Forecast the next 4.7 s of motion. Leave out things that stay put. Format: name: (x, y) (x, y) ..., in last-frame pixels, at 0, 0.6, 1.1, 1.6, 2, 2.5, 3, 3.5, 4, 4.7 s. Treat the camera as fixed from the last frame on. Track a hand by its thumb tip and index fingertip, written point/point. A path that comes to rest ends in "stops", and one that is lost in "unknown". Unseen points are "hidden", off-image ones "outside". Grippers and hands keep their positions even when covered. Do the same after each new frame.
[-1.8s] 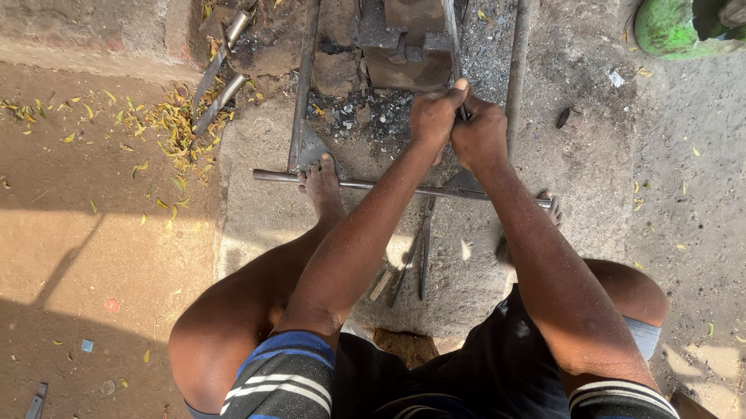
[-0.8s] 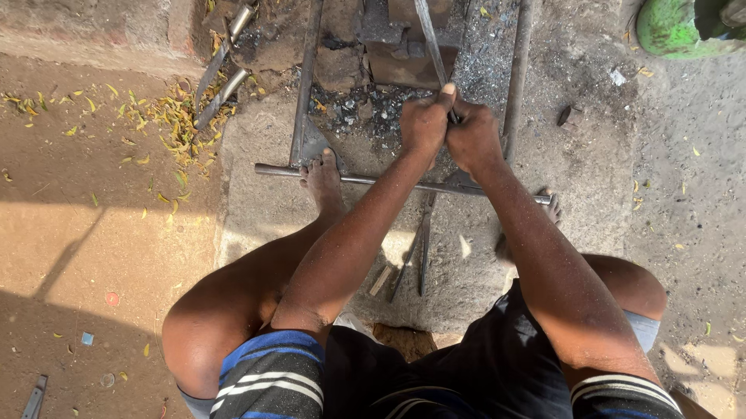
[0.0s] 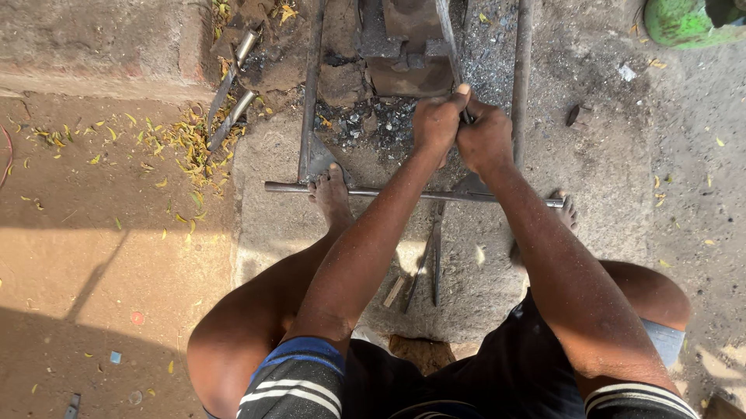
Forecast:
long metal tongs: (451, 49) (454, 56) (461, 58) (469, 46) (477, 50) (477, 52) (474, 55) (461, 59) (450, 64) (433, 65)
left hand: (463, 93)/(462, 111) (466, 101)/(470, 117) (474, 102)/(479, 118) (477, 84)/(482, 96) (484, 90)/(488, 109) (489, 99)/(492, 111) (490, 98)/(497, 111) (484, 102)/(492, 117) (477, 105)/(483, 125) (460, 111)/(466, 127)
right hand: (458, 120)/(455, 111) (462, 128)/(461, 124) (468, 133)/(467, 124) (469, 112)/(472, 100) (475, 120)/(476, 112) (482, 125)/(478, 120) (485, 130)/(481, 122) (477, 138)/(474, 133) (473, 145)/(466, 134) (460, 149)/(451, 138)

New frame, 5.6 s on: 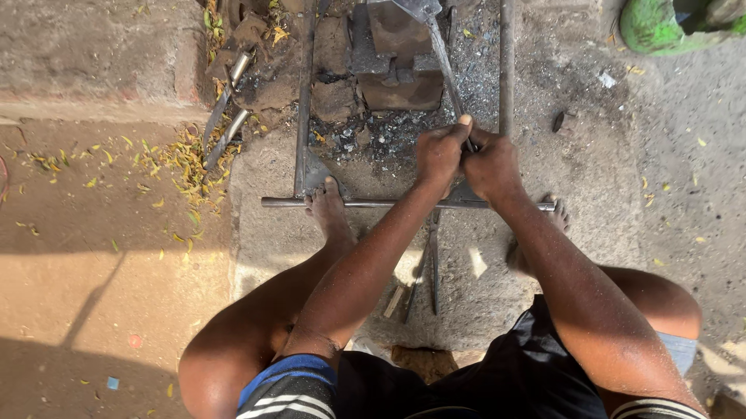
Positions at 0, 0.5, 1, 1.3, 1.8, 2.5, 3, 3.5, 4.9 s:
long metal tongs: (449, 74) (461, 68) (471, 62) (473, 60) (475, 57) (459, 62) (427, 76) (425, 66) (436, 73)
left hand: (467, 122)/(473, 137) (473, 108)/(480, 121) (478, 104)/(485, 115) (478, 97)/(486, 105) (475, 93)/(480, 103) (467, 103)/(475, 117) (445, 124)/(451, 126) (439, 102)/(454, 107) (447, 111)/(459, 115)
right hand: (463, 150)/(459, 134) (466, 140)/(467, 126) (472, 133)/(473, 121) (471, 123)/(469, 120) (471, 115)/(470, 111) (461, 132)/(461, 128) (441, 148)/(439, 143) (437, 129)/(432, 127) (442, 135)/(440, 127)

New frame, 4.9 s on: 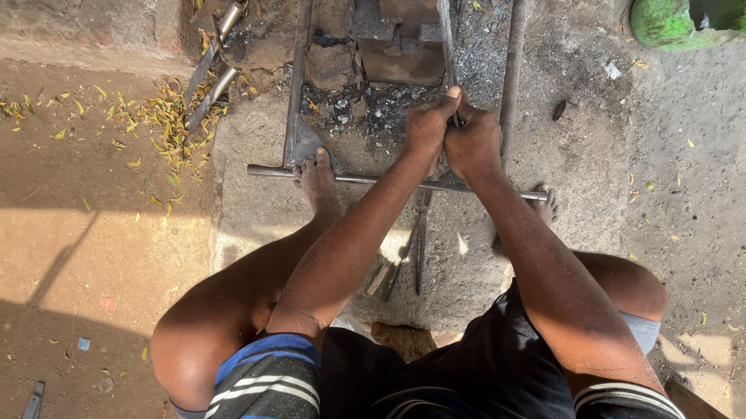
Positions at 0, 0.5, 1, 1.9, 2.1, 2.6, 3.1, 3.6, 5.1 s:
long metal tongs: (449, 50) (466, 48) (468, 55) (474, 47) (476, 49) (453, 52) (432, 53) (417, 40) (441, 49)
left hand: (456, 92)/(466, 99) (470, 80)/(480, 89) (470, 96)/(479, 105) (474, 83)/(483, 100) (479, 89)/(487, 103) (466, 99)/(477, 105) (452, 95)/(458, 120) (435, 79)/(447, 97) (447, 82)/(444, 74)
right hand: (448, 117)/(447, 109) (460, 105)/(458, 104) (463, 121)/(463, 110) (470, 110)/(469, 102) (472, 114)/(468, 110) (461, 128)/(455, 125) (449, 130)/(438, 125) (439, 116)/(426, 107) (437, 130)/(437, 124)

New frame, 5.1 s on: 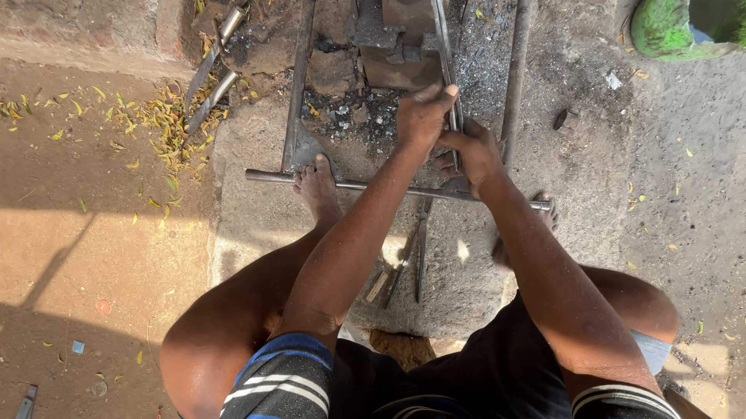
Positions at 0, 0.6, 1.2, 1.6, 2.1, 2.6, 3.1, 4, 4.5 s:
left hand: (452, 88)/(448, 80) (457, 100)/(459, 101) (464, 109)/(464, 118) (462, 102)/(465, 105) (458, 89)/(459, 89) (445, 92)/(451, 93) (450, 109)/(456, 116) (459, 81)/(462, 91) (462, 82)/(467, 87)
right hand: (442, 136)/(441, 130) (443, 131)/(471, 105) (451, 133)/(456, 114) (450, 127)/(458, 105) (445, 115)/(446, 112) (442, 122)/(448, 101) (436, 135)/(440, 129) (444, 109)/(453, 97) (448, 109)/(454, 97)

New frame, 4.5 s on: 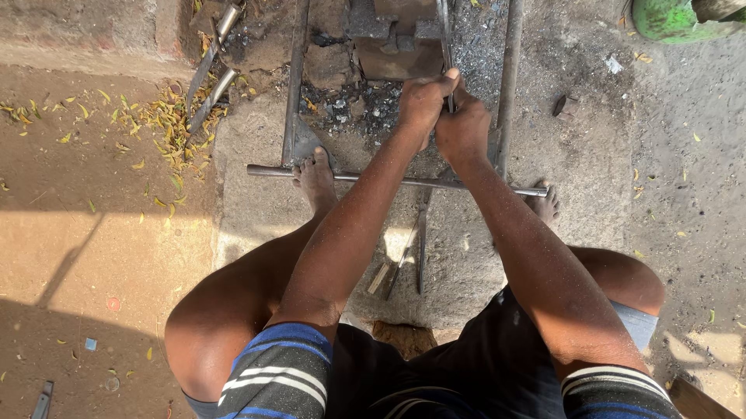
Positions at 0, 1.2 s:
long metal tongs: (445, 38) (439, 58)
left hand: (454, 77)/(460, 81) (454, 108)/(459, 111)
right hand: (441, 105)/(447, 92) (440, 132)/(443, 124)

